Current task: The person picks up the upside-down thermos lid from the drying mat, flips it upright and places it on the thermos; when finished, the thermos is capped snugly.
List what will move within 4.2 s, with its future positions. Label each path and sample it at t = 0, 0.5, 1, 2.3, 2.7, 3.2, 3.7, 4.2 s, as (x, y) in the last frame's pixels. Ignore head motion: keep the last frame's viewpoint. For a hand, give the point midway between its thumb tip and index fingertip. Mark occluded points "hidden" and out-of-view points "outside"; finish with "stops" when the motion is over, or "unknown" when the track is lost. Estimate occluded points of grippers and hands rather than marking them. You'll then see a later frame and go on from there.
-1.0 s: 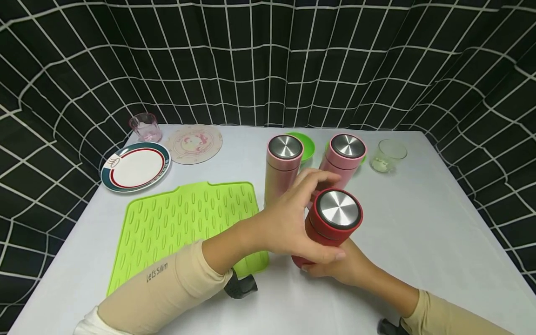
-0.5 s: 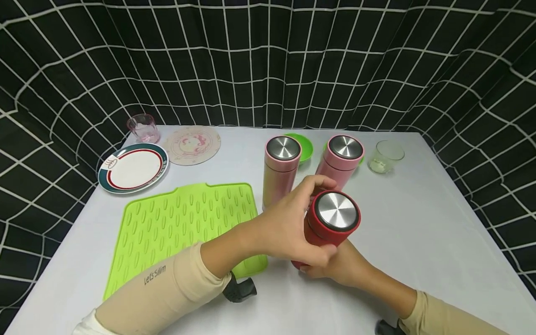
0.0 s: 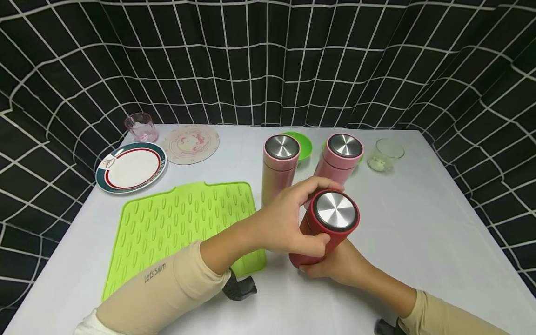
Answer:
red thermos lid with steel top: (333, 216) (333, 216) (332, 216) (333, 215) (334, 214) (334, 214) (333, 214) (376, 206)
red thermos body: (313, 249) (310, 255) (311, 250) (311, 256) (311, 251) (311, 256) (310, 252) (344, 234)
left hand: (341, 216) (344, 218) (344, 217) (345, 218) (345, 219) (346, 217) (344, 217) (318, 237)
right hand: (306, 254) (306, 252) (307, 252) (307, 253) (308, 253) (307, 252) (308, 251) (333, 249)

